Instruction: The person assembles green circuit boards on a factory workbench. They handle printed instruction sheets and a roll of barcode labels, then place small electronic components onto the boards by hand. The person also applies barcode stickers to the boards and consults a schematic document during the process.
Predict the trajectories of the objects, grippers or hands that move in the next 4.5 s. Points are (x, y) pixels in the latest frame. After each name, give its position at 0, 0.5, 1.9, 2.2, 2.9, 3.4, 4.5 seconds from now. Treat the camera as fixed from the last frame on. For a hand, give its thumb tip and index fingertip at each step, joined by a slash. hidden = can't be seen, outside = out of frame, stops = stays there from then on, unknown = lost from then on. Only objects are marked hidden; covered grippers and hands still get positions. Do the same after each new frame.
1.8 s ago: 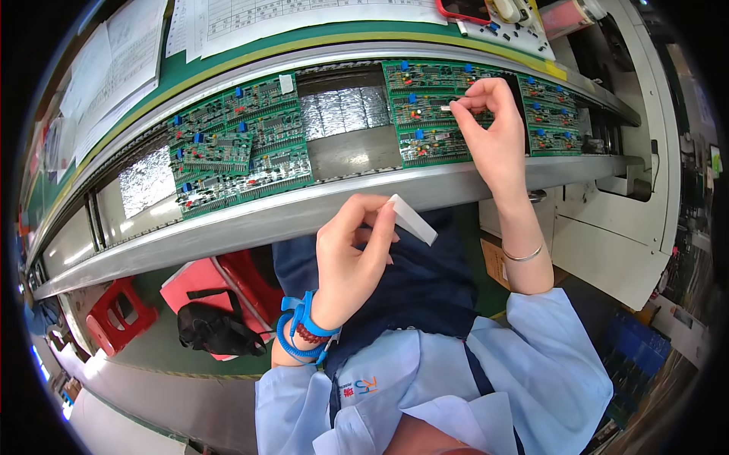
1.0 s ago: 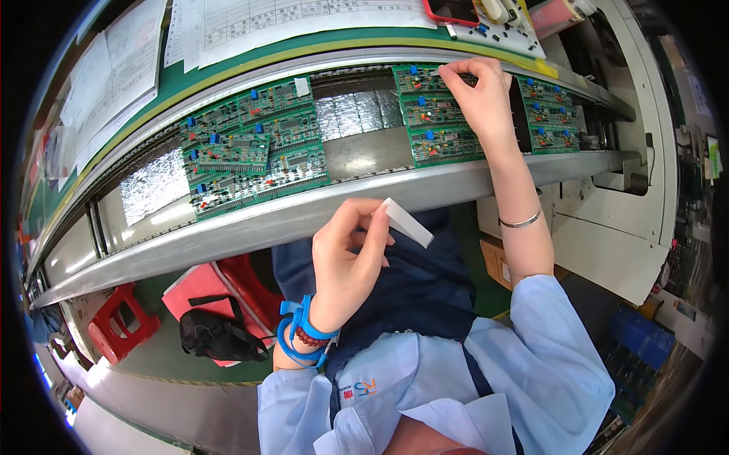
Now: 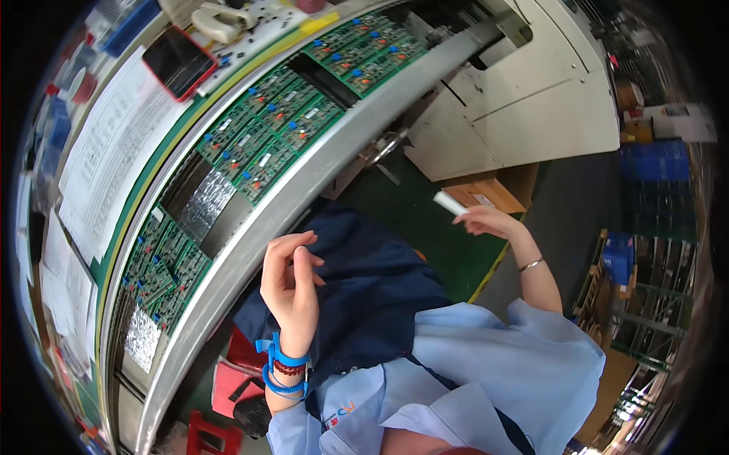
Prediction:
white label backing strip: (451, 205) (529, 176) hidden hidden hidden hidden hidden
left hand: (300, 249)/(308, 234) (302, 259)/(308, 250) (270, 250)/(271, 239) (267, 230)/(252, 215) (280, 221)/(263, 206) stops
right hand: (464, 216)/(456, 223) (526, 190)/(522, 197) (401, 139)/(401, 133) (420, 100)/(415, 88) (363, 110)/(354, 89) stops

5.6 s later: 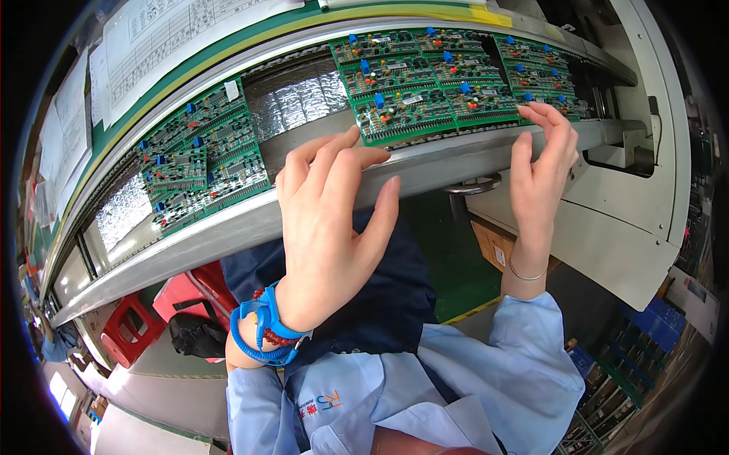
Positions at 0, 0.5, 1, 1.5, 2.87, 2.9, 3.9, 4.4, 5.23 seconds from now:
green circuit board panel with barcode stickers: (426, 81) (428, 81) (420, 84) (427, 79) (433, 84) (431, 83) (401, 80) (416, 73) (448, 73)
left hand: (386, 189)/(379, 157) (387, 187)/(378, 158) (383, 188)/(377, 162) (377, 178)/(378, 152) (358, 195)/(353, 174) (351, 197)/(347, 178) (337, 220)/(333, 205) (308, 214)/(304, 208) (289, 202)/(292, 196)

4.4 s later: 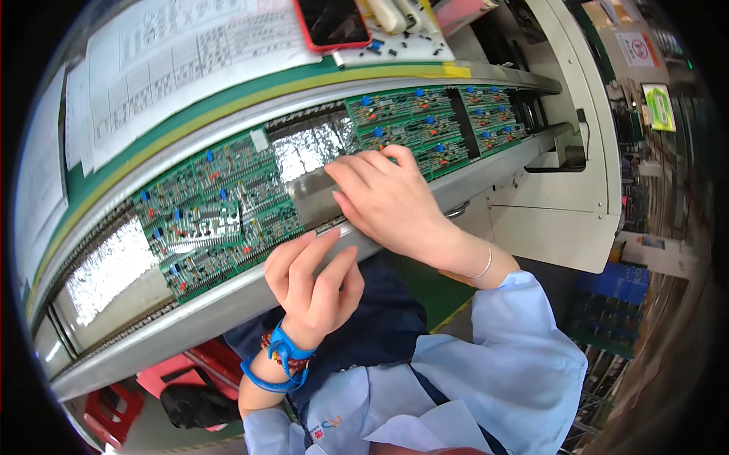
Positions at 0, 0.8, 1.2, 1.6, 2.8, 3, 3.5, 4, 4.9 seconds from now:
green circuit board panel with barcode stickers: (410, 129) (424, 123) (447, 118) (455, 117) hidden hidden hidden hidden hidden
green circuit board panel: (493, 117) (492, 119) (503, 117) (509, 115) hidden hidden hidden hidden hidden
left hand: (339, 258)/(348, 251) (317, 250)/(327, 243) (313, 250)/(325, 244) (313, 249)/(324, 243) (329, 247)/(338, 240) (343, 244)/(351, 237) (290, 288)/(297, 285) (197, 300)/(195, 297) (174, 285)/(167, 276)
right hand: (345, 197)/(336, 170) (358, 176)/(366, 166) (378, 165)/(388, 154) (393, 161)/(405, 152) (504, 112)/(512, 101) (508, 107)/(515, 97) (387, 148)/(374, 126) (284, 133)/(278, 118) (240, 240)/(203, 191)

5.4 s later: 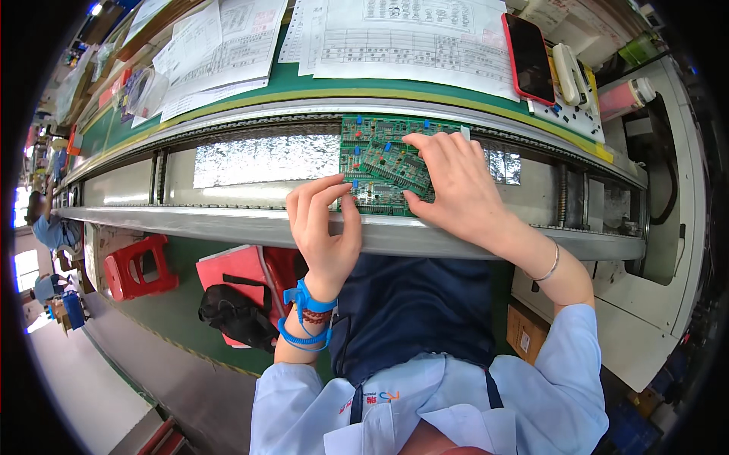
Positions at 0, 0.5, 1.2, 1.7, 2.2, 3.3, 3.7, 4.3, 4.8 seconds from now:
small single green circuit board: (398, 166) (407, 164) (490, 82) (494, 84) (493, 85) (492, 85) (489, 87) stops
large printed schematic sheet: (412, 40) (412, 40) (412, 40) (412, 40) (412, 40) (405, 35) (369, 19) (238, 10) (204, 146)
small printed paper form: (298, 34) (298, 34) (298, 34) (298, 34) (298, 34) (313, 12) outside (130, 70) (92, 219)
left hand: (344, 196)/(346, 186) (343, 198)/(345, 188) (341, 196)/(346, 186) (349, 197)/(352, 186) (345, 172)/(344, 158) (326, 24)/(316, 30) (278, 4)/(266, 5) (146, 65)/(142, 69) (110, 217)/(110, 206)
right hand: (415, 192)/(412, 140) (427, 189)/(430, 134) (507, 96)/(509, 57) (515, 99)/(512, 57) (514, 105)/(511, 59) (503, 100)/(494, 59) (498, 102)/(491, 61) (496, 103)/(491, 60) (495, 101)/(491, 52)

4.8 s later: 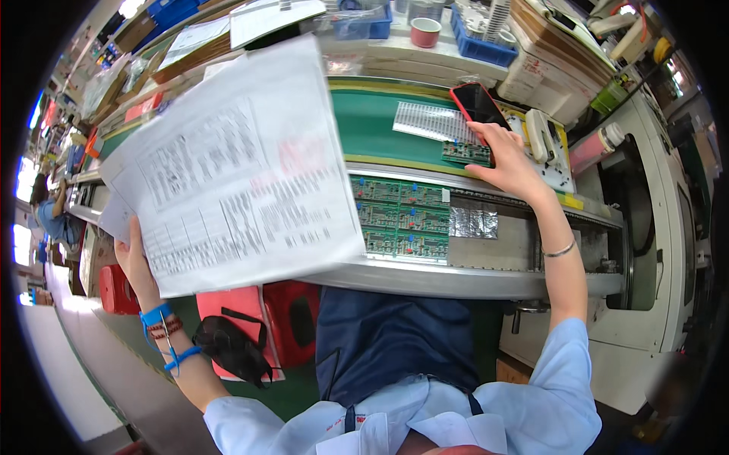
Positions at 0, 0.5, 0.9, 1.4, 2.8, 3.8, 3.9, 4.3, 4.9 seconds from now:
large printed schematic sheet: (237, 182) (345, 305) (385, 279) (326, 324) (317, 337) (292, 313) (291, 318) (283, 311) (247, 300)
small printed paper form: (116, 216) (248, 270) (202, 314) (284, 355) (276, 332) (244, 314) (240, 316) (226, 305) (206, 300)
left hand: (135, 221)/(135, 211) (268, 281)/(259, 261) (164, 319)/(163, 316) (238, 345)/(231, 339) (264, 312)/(260, 311) (229, 301)/(224, 296) (232, 309)/(228, 303) (232, 310)/(226, 306) (201, 277)/(197, 274)
right hand: (473, 168)/(471, 126) (350, 249)/(352, 228) (375, 243)/(389, 244) (285, 281)/(298, 278) (284, 300)/(281, 291) (230, 263)/(227, 256) (195, 169)/(199, 167) (188, 130)/(188, 130) (173, 170)/(174, 158)

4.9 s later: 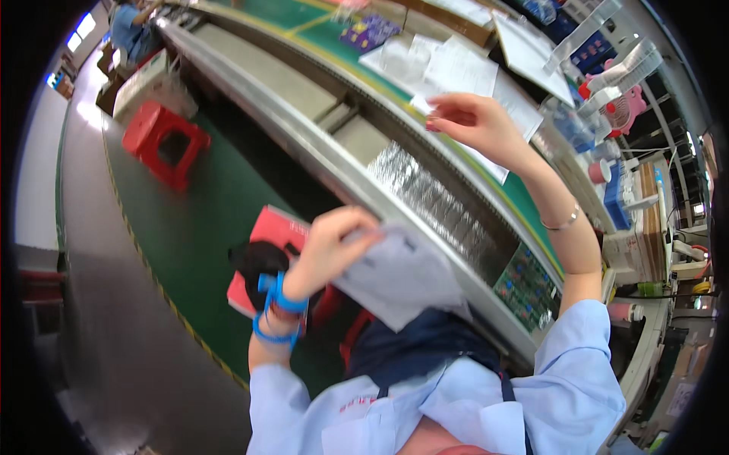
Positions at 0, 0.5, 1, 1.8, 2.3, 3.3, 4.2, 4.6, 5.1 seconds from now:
large printed schematic sheet: (408, 284) (437, 305) (441, 319) (427, 361) (469, 390) (656, 267) hidden hidden hidden
small printed paper form: (393, 271) (418, 296) (419, 311) (418, 360) (462, 390) (667, 279) hidden hidden hidden
small pink binder clip: (433, 118) (460, 262) (458, 282) (436, 319) (495, 350) (699, 275) hidden hidden hidden
left hand: (378, 237)/(374, 230) (411, 270)/(405, 263) (411, 289)/(408, 282) (434, 331)/(446, 312) (479, 358)/(497, 349) (575, 263)/(591, 251) (475, 186)/(481, 176) (475, 128)/(466, 109) (481, 135)/(478, 114)
right hand: (437, 123)/(431, 107) (465, 272)/(464, 253) (466, 290)/(467, 277) (442, 340)/(439, 334) (498, 359)/(489, 353) (675, 291)/(682, 279) unknown

